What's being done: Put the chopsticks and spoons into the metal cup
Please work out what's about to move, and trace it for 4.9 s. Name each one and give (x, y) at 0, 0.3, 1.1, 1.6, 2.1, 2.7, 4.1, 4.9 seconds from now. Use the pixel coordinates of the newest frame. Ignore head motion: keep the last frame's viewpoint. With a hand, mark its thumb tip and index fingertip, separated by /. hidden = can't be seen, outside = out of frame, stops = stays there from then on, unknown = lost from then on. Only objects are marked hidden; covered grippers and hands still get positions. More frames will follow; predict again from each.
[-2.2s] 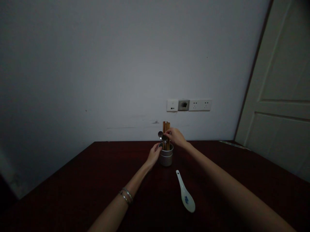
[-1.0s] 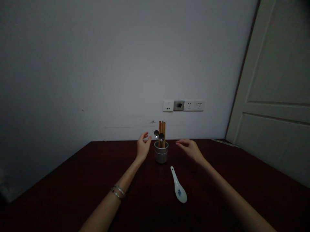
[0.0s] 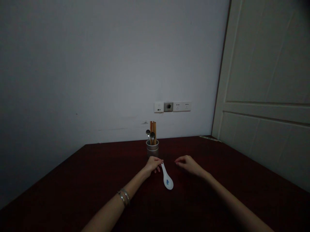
white ceramic soup spoon: (167, 177) (165, 171) (157, 156) (159, 144) (160, 149) (155, 134) (155, 144) (155, 144)
left hand: (164, 160)/(164, 164) (163, 153)/(163, 157) (151, 141)/(152, 143) (148, 148)/(149, 149) (165, 162)/(165, 165) (152, 147)/(144, 139) (157, 156)/(146, 142) (139, 163)/(133, 156)
right hand: (177, 163)/(175, 164) (173, 162)/(172, 165) (164, 164)/(164, 167) (166, 140)/(166, 140) (159, 138)/(158, 139) (155, 125)/(155, 126) (161, 138)/(160, 138) (179, 165)/(179, 157)

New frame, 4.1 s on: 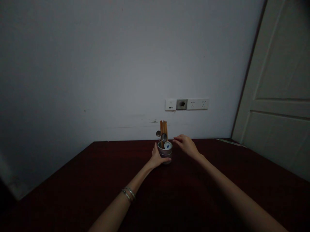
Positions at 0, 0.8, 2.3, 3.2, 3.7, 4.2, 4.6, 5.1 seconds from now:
metal cup: (165, 153) (164, 154) (164, 154) (165, 153) (163, 153) (123, 151) (106, 157) (104, 157)
white ceramic soup spoon: (168, 146) (168, 146) (168, 146) (167, 146) (165, 145) (124, 142) (107, 148) (105, 149)
long thin metal spoon: (160, 139) (160, 139) (160, 139) (159, 138) (157, 137) (118, 135) (101, 141) (99, 143)
metal tablespoon: (163, 140) (163, 140) (163, 140) (163, 140) (161, 139) (122, 137) (105, 143) (102, 144)
left hand: (169, 161)/(156, 143) (148, 167)/(142, 159) (147, 170)/(143, 163) (170, 154)/(158, 142) (167, 151)/(160, 142) (127, 148)/(122, 141) (108, 153)/(105, 146) (106, 156)/(102, 148)
right hand: (174, 141)/(173, 140) (196, 174)/(195, 163) (198, 177)/(196, 170) (200, 176)/(196, 170) (198, 176)/(194, 169) (142, 155)/(141, 146) (109, 163)/(115, 147) (102, 165)/(105, 152)

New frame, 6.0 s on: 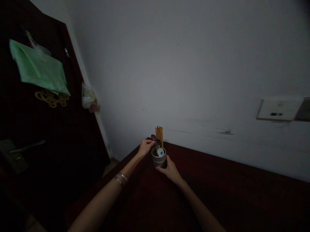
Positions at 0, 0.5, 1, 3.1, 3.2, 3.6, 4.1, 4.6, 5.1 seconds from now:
long thin metal spoon: (155, 143) (134, 128) (129, 166) (134, 178) stops
metal tablespoon: (159, 146) (159, 146) (159, 146) (159, 129) (160, 131) (172, 148) (179, 160) (177, 165) (177, 164)
left hand: (155, 142)/(156, 144) (134, 121)/(136, 122) (135, 159)/(134, 164) (150, 117)/(151, 116) (151, 119)/(151, 118) (163, 132)/(163, 132) (161, 145)/(160, 144) (160, 149)/(161, 148) (160, 144)/(161, 145)

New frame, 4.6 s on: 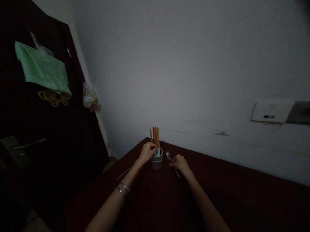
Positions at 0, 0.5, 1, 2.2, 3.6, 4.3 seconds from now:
white ceramic soup spoon: (157, 153) (157, 150) (150, 142) (149, 196) stops
left hand: (157, 148)/(158, 148) (156, 144)/(158, 144) (144, 132)/(144, 133) (144, 187)/(145, 186) unknown
right hand: (171, 165)/(174, 162) (172, 163)/(174, 161) (178, 153)/(178, 153) (176, 158)/(176, 158) stops

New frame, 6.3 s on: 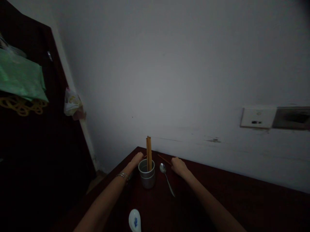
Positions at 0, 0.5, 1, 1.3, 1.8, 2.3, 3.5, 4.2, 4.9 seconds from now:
wooden chopstick: hidden hidden hidden (147, 152) (137, 138) (146, 152) (94, 225) outside outside
wooden chopstick: hidden hidden hidden (148, 152) (138, 138) (148, 151) (179, 166) (178, 163) (174, 166)
right hand: (174, 166)/(172, 165) (164, 156)/(162, 152) (150, 151)/(150, 147) (153, 152)/(153, 148) (170, 145)/(167, 141) (148, 160)/(146, 158) (177, 168)/(176, 168) (177, 164)/(176, 164) (176, 171)/(175, 169)

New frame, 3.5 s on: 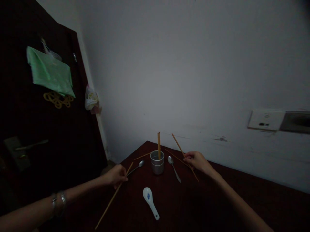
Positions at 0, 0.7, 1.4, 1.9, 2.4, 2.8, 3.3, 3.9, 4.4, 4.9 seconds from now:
wooden chopstick: (144, 155) (144, 155) (144, 155) (144, 155) (144, 155) (142, 153) (140, 154) hidden hidden (138, 158)
wooden chopstick: (115, 195) (115, 204) (116, 202) stops
wooden chopstick: (186, 157) (185, 157) (181, 158) (180, 168) (170, 171) (169, 173) (169, 173) (170, 177) stops
wooden chopstick: (158, 146) (158, 146) (158, 146) (158, 146) (158, 146) (158, 146) (158, 146) (158, 146) (156, 144) (143, 138)
wooden chopstick: (160, 146) (160, 146) (160, 146) (160, 146) (160, 146) (160, 146) (160, 146) (160, 145) (160, 143) (179, 129)
left hand: (129, 180)/(124, 179) (127, 190)/(128, 186) (135, 174)/(132, 178) (138, 156)/(139, 156) (140, 157)/(141, 158) (135, 158)/(136, 160) (134, 159)/(134, 160) (159, 149)/(160, 147) (157, 144)/(157, 144) (145, 134)/(146, 134)
right hand: (184, 159)/(183, 159) (184, 157)/(183, 158) (183, 162)/(182, 161) (182, 173)/(181, 171) (170, 170)/(169, 168) (168, 170)/(168, 171) (168, 168)/(168, 170) (159, 148)/(159, 147) (160, 143)/(160, 143) (181, 125)/(179, 126)

